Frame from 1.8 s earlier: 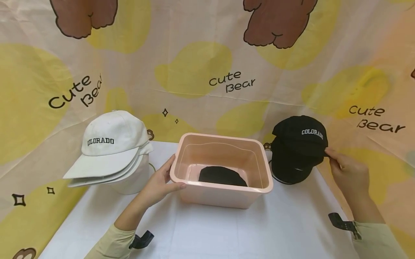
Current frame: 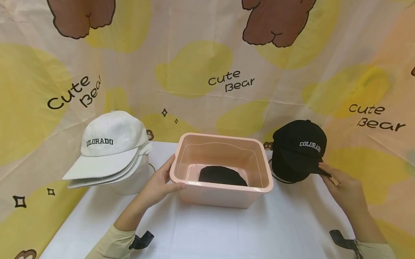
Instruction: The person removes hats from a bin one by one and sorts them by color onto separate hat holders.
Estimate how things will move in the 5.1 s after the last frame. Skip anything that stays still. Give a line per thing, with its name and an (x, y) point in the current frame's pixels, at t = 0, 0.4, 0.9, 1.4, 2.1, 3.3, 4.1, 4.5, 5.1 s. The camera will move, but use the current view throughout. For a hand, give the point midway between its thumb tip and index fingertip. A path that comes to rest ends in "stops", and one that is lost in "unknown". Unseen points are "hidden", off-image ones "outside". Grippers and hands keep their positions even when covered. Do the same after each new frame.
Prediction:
black COLORADO cap: (301, 145) (292, 142) stops
right hand: (318, 168) (320, 170) (316, 153) (284, 140) (253, 138) (217, 168) (217, 182) stops

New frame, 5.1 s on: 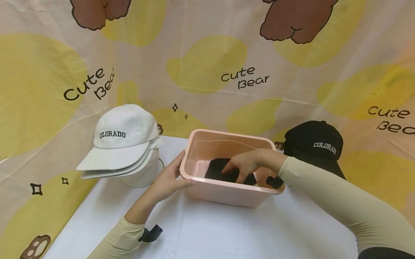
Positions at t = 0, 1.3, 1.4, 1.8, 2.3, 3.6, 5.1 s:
right hand: (226, 181) (224, 165) (224, 166) (223, 168) (223, 167) (221, 173) (229, 182)

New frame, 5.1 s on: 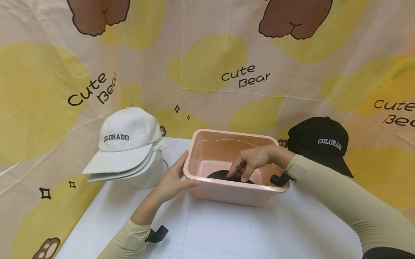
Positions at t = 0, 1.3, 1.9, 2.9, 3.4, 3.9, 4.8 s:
plain black cap: (230, 178) (238, 165) (238, 154) (247, 138) (258, 124) (282, 106) (326, 89)
right hand: (232, 181) (240, 148) (250, 136) (267, 137) (288, 123) (318, 109) (356, 87)

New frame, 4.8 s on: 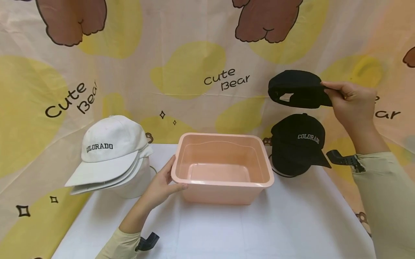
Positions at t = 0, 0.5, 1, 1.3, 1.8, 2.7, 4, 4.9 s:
plain black cap: (298, 89) (299, 99) (301, 110) (301, 113) (300, 120) (300, 129) (299, 135) (301, 135)
right hand: (323, 85) (318, 96) (322, 109) (321, 118) (318, 129) (314, 150) (308, 161) (308, 161)

